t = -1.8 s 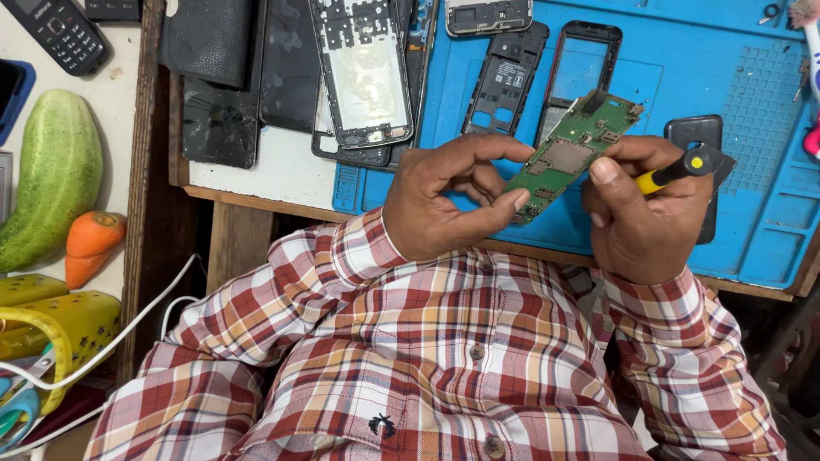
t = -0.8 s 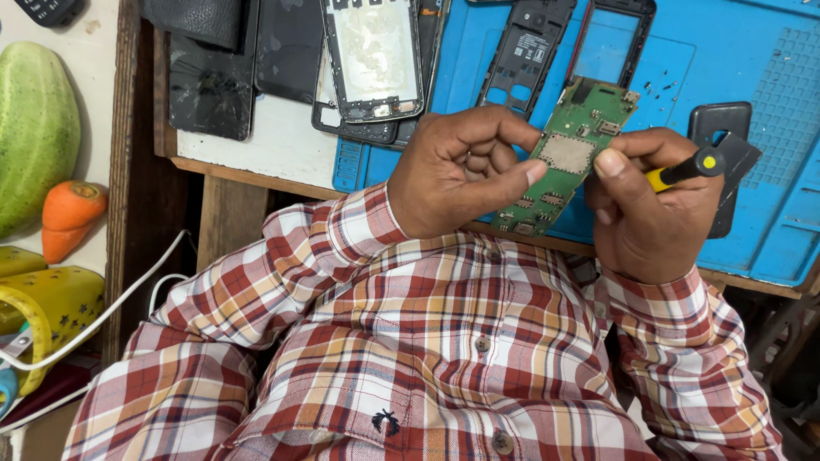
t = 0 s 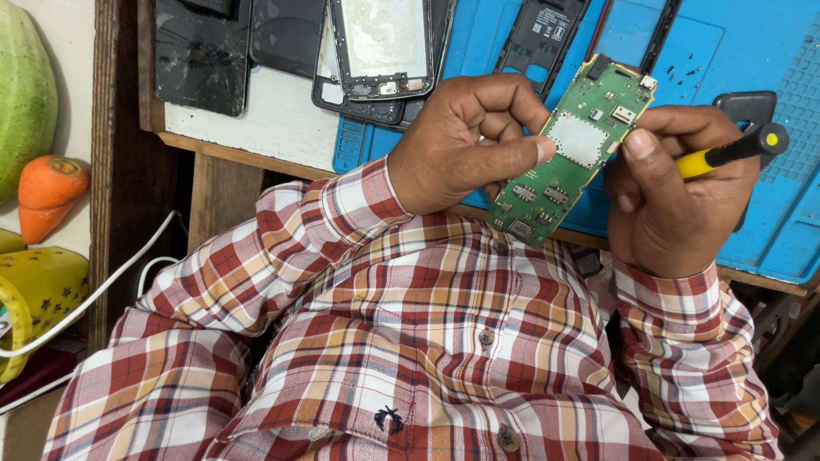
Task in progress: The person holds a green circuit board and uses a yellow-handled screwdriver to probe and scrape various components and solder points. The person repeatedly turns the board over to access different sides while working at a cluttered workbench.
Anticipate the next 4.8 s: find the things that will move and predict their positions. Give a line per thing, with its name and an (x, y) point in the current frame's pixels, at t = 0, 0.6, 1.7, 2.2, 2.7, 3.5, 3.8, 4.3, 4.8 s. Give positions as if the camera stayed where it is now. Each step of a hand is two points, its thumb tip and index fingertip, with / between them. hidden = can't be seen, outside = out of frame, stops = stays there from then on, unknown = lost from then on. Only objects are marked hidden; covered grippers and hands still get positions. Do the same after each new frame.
green circuit board: (573, 149) (579, 151) (568, 169) (563, 168) (571, 163) (574, 166) (567, 163) (565, 160) (562, 159)
left hand: (545, 149)/(541, 144) (549, 164)/(539, 150) (542, 174)/(528, 168) (538, 169)/(526, 158) (549, 183)/(540, 173) (550, 183)/(546, 175) (545, 167)/(538, 158) (541, 162)/(533, 156) (539, 158)/(531, 149)
right hand: (642, 137)/(643, 134) (654, 139)/(649, 142) (644, 166)/(652, 155) (638, 155)/(634, 151) (640, 158)/(638, 128) (638, 157)/(633, 147) (639, 156)/(634, 151) (636, 158)/(636, 151) (633, 159)/(639, 151)

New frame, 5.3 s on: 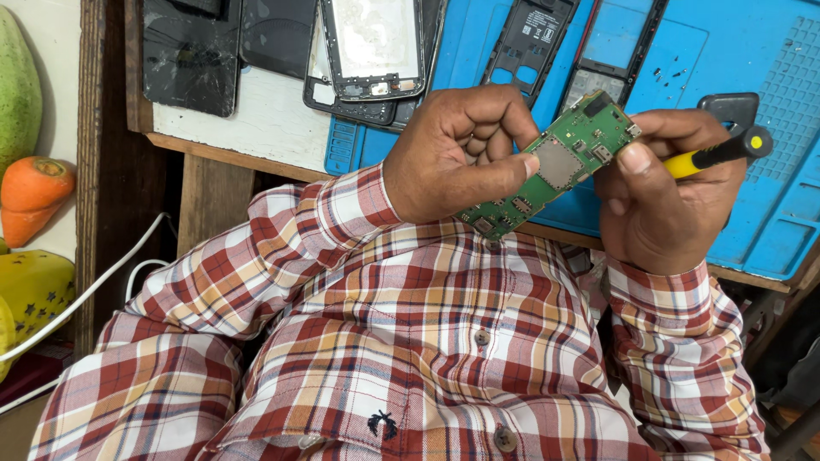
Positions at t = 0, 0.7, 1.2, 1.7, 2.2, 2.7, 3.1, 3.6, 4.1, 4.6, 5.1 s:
green circuit board: (553, 164) (571, 163) (572, 169) (595, 149) (573, 145) (608, 120) (574, 88) (586, 77) (578, 102) (605, 146) (607, 144)
yellow and black screwdriver: (689, 163) (698, 212) (683, 228) (708, 209) (711, 166) (737, 154) (660, 168) (631, 171) (671, 165) (708, 196) (707, 191)
left hand: (530, 167)/(522, 158) (535, 163)/(548, 146) (533, 152)/(547, 137) (547, 149)/(569, 122) (544, 151)/(564, 124) (537, 199)/(575, 91) (497, 74)/(557, 54) (536, 94)/(548, 107) (549, 99)/(574, 45) (562, 167)/(583, 109) (561, 165)/(582, 110)
right hand: (635, 151)/(637, 132) (620, 201)/(644, 183) (598, 204)/(629, 194) (637, 177)/(669, 164) (652, 145)/(679, 95) (675, 127)/(710, 63) (595, 167)/(610, 116) (578, 175)/(583, 130) (621, 168)/(629, 84) (682, 200)/(644, 161) (686, 193)/(647, 156)

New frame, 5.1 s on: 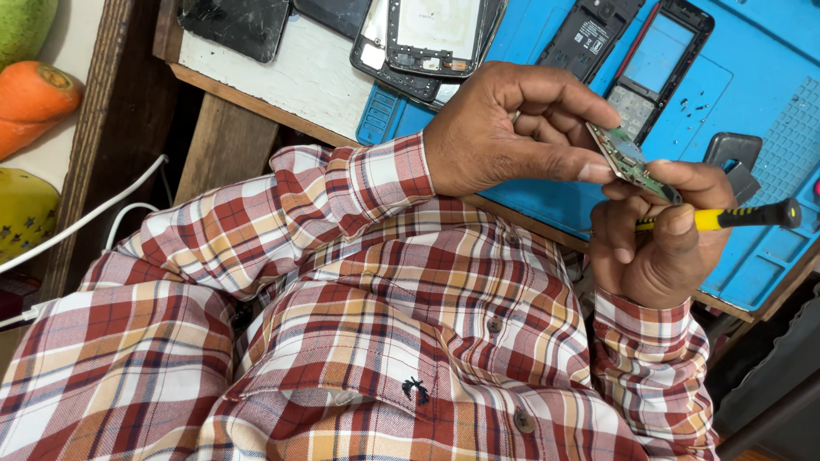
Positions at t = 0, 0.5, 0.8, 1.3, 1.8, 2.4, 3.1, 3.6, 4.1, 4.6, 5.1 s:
green circuit board: (628, 161) (628, 162) (630, 160) (624, 156) (647, 93) (644, 89) (614, 120) (622, 112) stops
yellow and black screwdriver: (707, 219) (707, 218) (705, 225) (698, 224) (671, 208) (674, 193) (782, 158) (686, 205) (678, 196) stops
left hand: (589, 173)/(613, 126) (590, 172)/(608, 129) (585, 175)/(610, 126) (583, 182)/(615, 116) (585, 145)/(617, 51) (579, 147)/(601, 87) (579, 148)/(600, 117) (582, 143)/(596, 120) (583, 144)/(600, 118) (580, 144)/(599, 116) (583, 143)/(602, 111)
right hand: (689, 217)/(657, 180) (687, 219)/(660, 178) (682, 221)/(664, 174) (680, 227)/(658, 178) (616, 185)/(632, 166) (625, 166)/(670, 126) (807, 233)/(765, 186) (713, 220)/(717, 196) (673, 202)/(708, 191) (661, 205)/(688, 188) (661, 204)/(681, 195)

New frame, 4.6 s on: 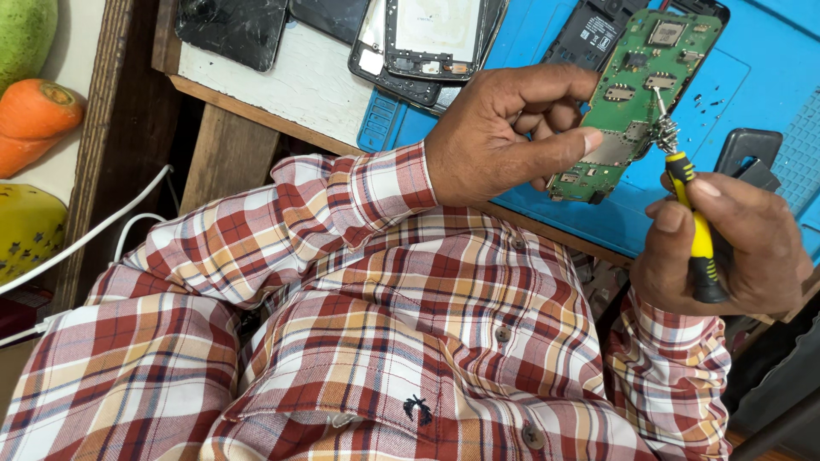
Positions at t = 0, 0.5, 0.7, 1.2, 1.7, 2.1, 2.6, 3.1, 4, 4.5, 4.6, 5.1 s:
green circuit board: (633, 106) (631, 106) (633, 105) (632, 105) (634, 105) (633, 107) (635, 109) (633, 108) (628, 136) (622, 143) (622, 143) (611, 137)
yellow and black screwdriver: (687, 192) (689, 193) (686, 194) (688, 194) (691, 194) (697, 194) (656, 202) (664, 200) (706, 221) (725, 207) (731, 205) (726, 187)
left hand: (589, 144)/(610, 114) (592, 143)/(612, 108) (592, 141)/(612, 111) (592, 141)/(610, 109) (591, 142)/(613, 109) (594, 144)/(611, 110) (593, 147)/(614, 114) (593, 146)/(611, 112) (586, 164)/(606, 130) (589, 171)/(614, 138) (584, 170)/(611, 140) (585, 161)/(614, 113)
right hand: (676, 204)/(705, 187) (676, 203)/(697, 194) (676, 198)/(692, 194) (682, 201)/(704, 192) (681, 197)/(705, 188) (689, 193)/(707, 186) (645, 210)/(670, 197) (655, 208)/(679, 202) (722, 231)/(741, 209) (717, 201)/(725, 200) (726, 194)/(735, 196) (721, 188)/(733, 180)

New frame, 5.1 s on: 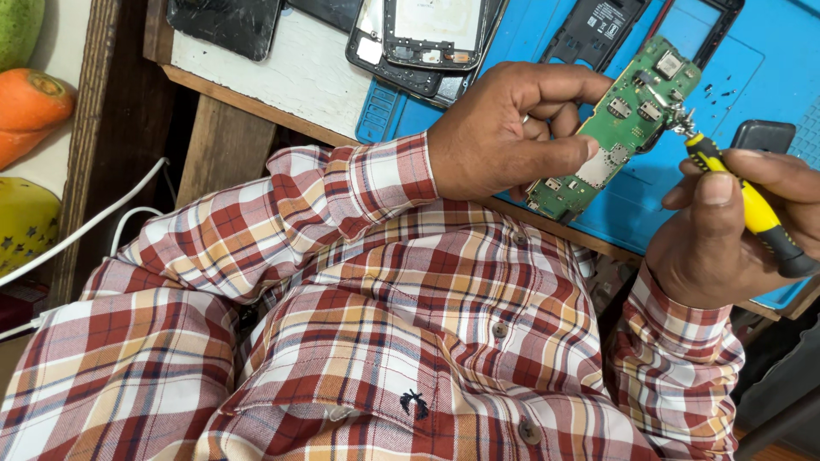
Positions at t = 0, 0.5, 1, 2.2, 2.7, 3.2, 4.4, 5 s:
green circuit board: (614, 128) (615, 133) (615, 138) (616, 140) (615, 143) (616, 142) (669, 84) (673, 87)
yellow and black screwdriver: (730, 179) (739, 191) (742, 190) (754, 188) (747, 194) (753, 193) (718, 165) (719, 162)
left hand: (587, 153)/(617, 103) (588, 160)/(624, 107) (585, 163)/(615, 107) (588, 164)/(621, 111) (589, 169)/(621, 123) (582, 166)/(623, 112) (588, 129)/(622, 74) (574, 137)/(622, 74)
right hand: (725, 180)/(737, 172) (733, 186)/(742, 177) (727, 189)/(739, 181) (735, 193)/(744, 184) (738, 194)/(744, 185) (748, 197)/(751, 187) (657, 156)/(696, 169) (658, 153)/(701, 165)

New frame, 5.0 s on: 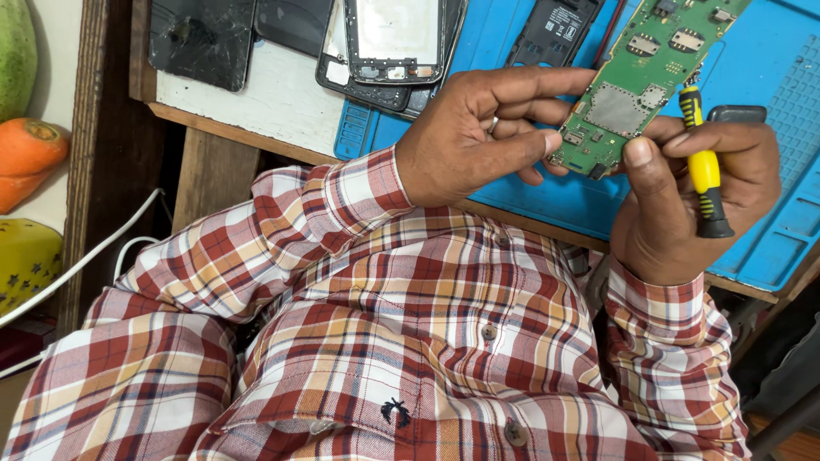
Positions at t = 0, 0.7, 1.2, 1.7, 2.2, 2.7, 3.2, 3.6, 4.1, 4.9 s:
green circuit board: (643, 79) (639, 76) (641, 78) (642, 78) (641, 78) (635, 62) (633, 60) (639, 52) (624, 59) (617, 55)
yellow and black screwdriver: (700, 149) (693, 143) (694, 141) (700, 141) (699, 143) (684, 146) (681, 140) (678, 140) stops
left hand: (551, 136)/(592, 71) (554, 138)/(587, 75) (562, 155)/(595, 79) (560, 153)/(587, 83) (557, 147)/(585, 83) (555, 136)/(579, 67) (551, 141)/(576, 60) (555, 142)/(583, 59) (554, 109)/(587, 63) (550, 105)/(581, 60)
right hand: (638, 145)/(682, 154) (639, 145)/(677, 151) (640, 145)/(680, 149) (645, 146)/(683, 156) (643, 145)/(683, 157) (640, 153)/(666, 146) (624, 147)/(665, 142) (621, 148)/(660, 141) (614, 150)/(652, 143) (616, 152)/(651, 125)

